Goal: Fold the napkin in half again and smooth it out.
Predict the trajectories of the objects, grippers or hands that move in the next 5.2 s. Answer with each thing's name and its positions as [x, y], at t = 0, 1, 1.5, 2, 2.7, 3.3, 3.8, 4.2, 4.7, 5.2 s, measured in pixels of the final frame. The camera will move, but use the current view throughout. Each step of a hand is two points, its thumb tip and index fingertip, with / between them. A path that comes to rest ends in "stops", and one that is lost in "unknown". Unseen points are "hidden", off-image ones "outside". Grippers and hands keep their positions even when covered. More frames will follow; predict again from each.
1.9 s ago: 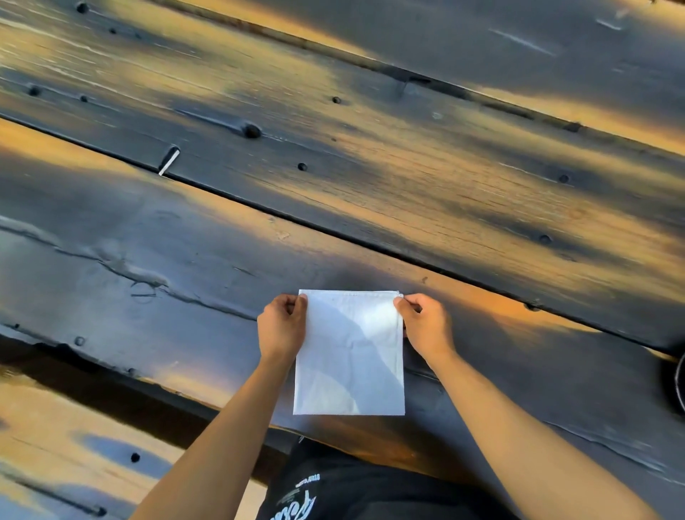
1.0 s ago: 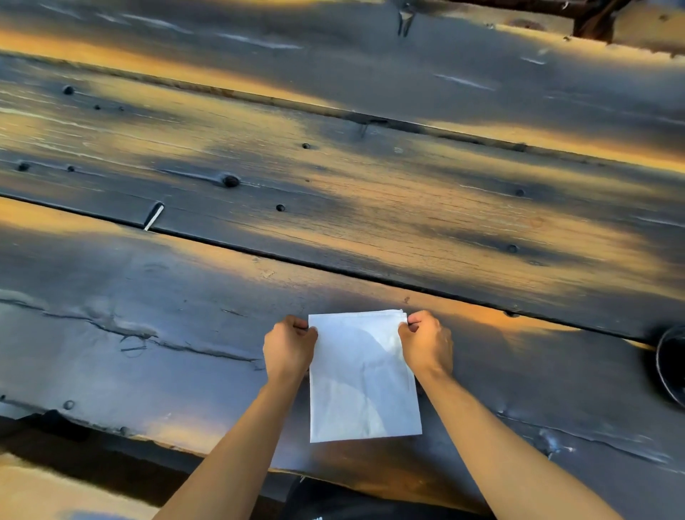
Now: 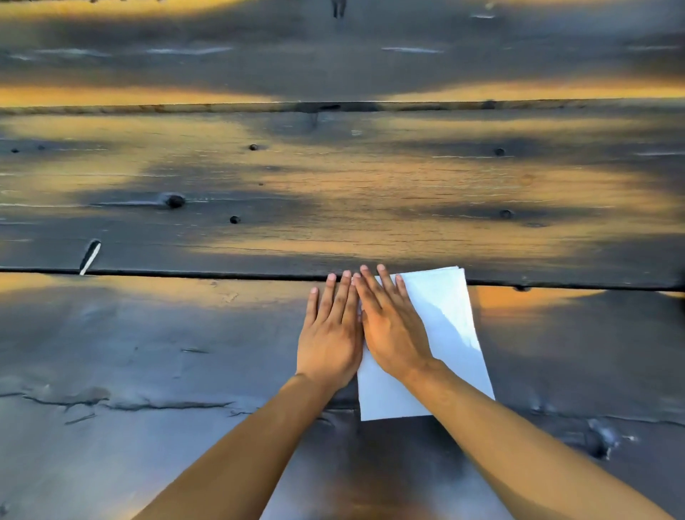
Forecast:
white paper napkin: [420, 342] [420, 343] [417, 341] [420, 343] [421, 344] [421, 343] [418, 341] [419, 342] [417, 343] [417, 362]
left hand: [356, 316]/[348, 282] [355, 314]/[347, 279] [355, 313]/[347, 279] [359, 340]/[350, 305] [365, 366]/[354, 327] [367, 368]/[354, 328] [388, 326]/[361, 284] [392, 330]/[365, 285] [366, 420]/[363, 407] [363, 417]/[363, 412]
right hand: [367, 306]/[363, 280] [427, 303]/[448, 266] [415, 322]/[428, 279] [411, 328]/[420, 287] [430, 362]/[447, 317] [431, 364]/[441, 318] [417, 313]/[427, 275] [430, 316]/[433, 283] [488, 403]/[478, 384] [493, 411]/[477, 392]

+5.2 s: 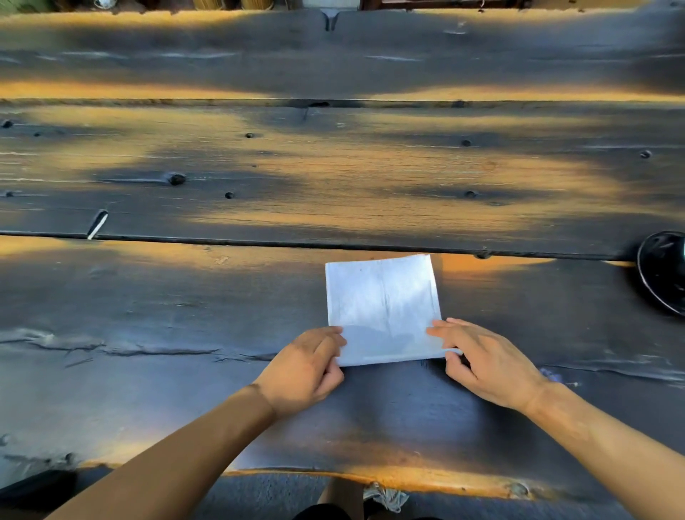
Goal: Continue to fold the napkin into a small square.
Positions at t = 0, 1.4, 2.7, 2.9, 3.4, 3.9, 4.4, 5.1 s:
white paper napkin: [384, 311] [381, 290] [374, 292] [373, 290] [368, 292] [369, 292] [364, 295] [361, 295]
left hand: [334, 357]/[335, 354] [328, 256]/[320, 262] [363, 296]/[339, 260] [371, 299]/[359, 260] [375, 300]/[354, 262] [392, 293]/[382, 259] [344, 301]/[332, 263] [396, 335]/[395, 329]
right hand: [449, 351]/[438, 340] [419, 257]/[435, 274] [407, 301]/[425, 259] [408, 301]/[426, 261] [410, 299]/[424, 261] [414, 297]/[418, 262] [410, 301]/[411, 265] [416, 333]/[408, 318]

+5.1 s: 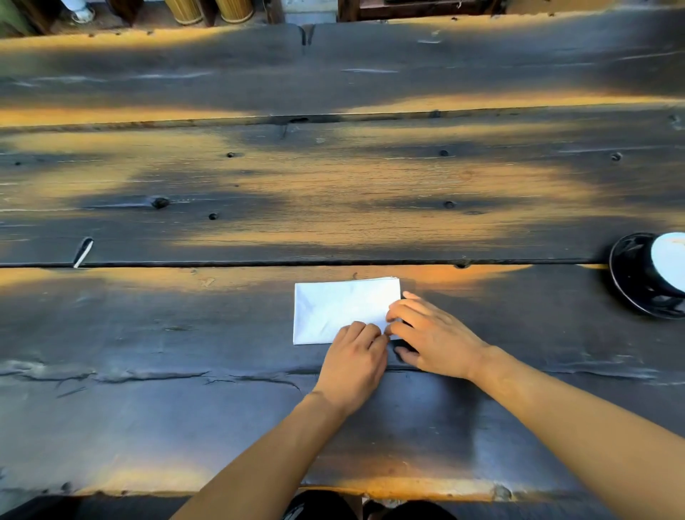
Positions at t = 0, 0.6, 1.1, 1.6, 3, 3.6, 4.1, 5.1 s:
white paper napkin: [346, 311] [348, 312] [337, 320] [351, 334] [350, 311] [342, 308] stops
left hand: [381, 349]/[380, 342] [362, 348]/[366, 348] [336, 353]/[340, 350] [326, 372]/[337, 366] [327, 305]/[317, 311] [268, 311]/[242, 290] stops
right hand: [400, 345]/[392, 331] [380, 354]/[374, 338] [386, 341]/[373, 337] [387, 362]/[375, 356] [365, 287]/[387, 298] [331, 305]/[346, 270] [306, 298]/[325, 261] [326, 302]/[339, 262]

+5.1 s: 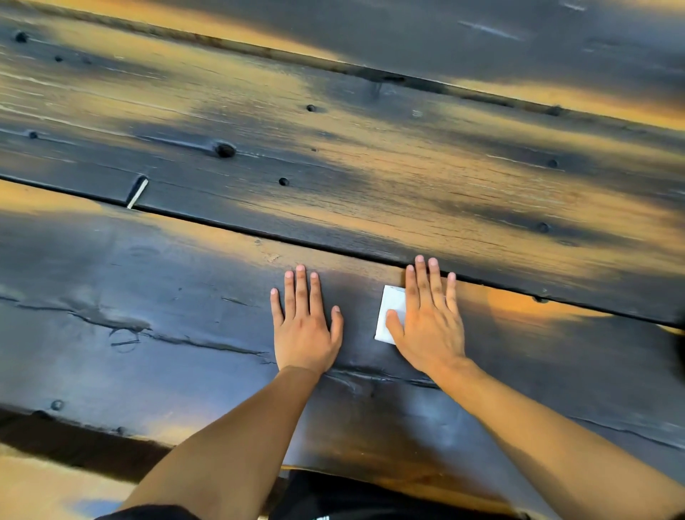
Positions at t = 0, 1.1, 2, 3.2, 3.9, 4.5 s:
white paper napkin: [410, 316] [414, 321] [408, 368] [613, 445] [651, 374] [637, 326]
left hand: [331, 307]/[307, 275] [382, 300]/[374, 294] [386, 354]/[393, 354] [586, 440]/[578, 431] [615, 366]/[612, 358] [606, 319]/[600, 315]
right hand: [395, 308]/[416, 268] [456, 319]/[461, 310] [435, 365]/[431, 359] [647, 452]/[630, 435] [683, 386]/[678, 379] [667, 347]/[652, 321]

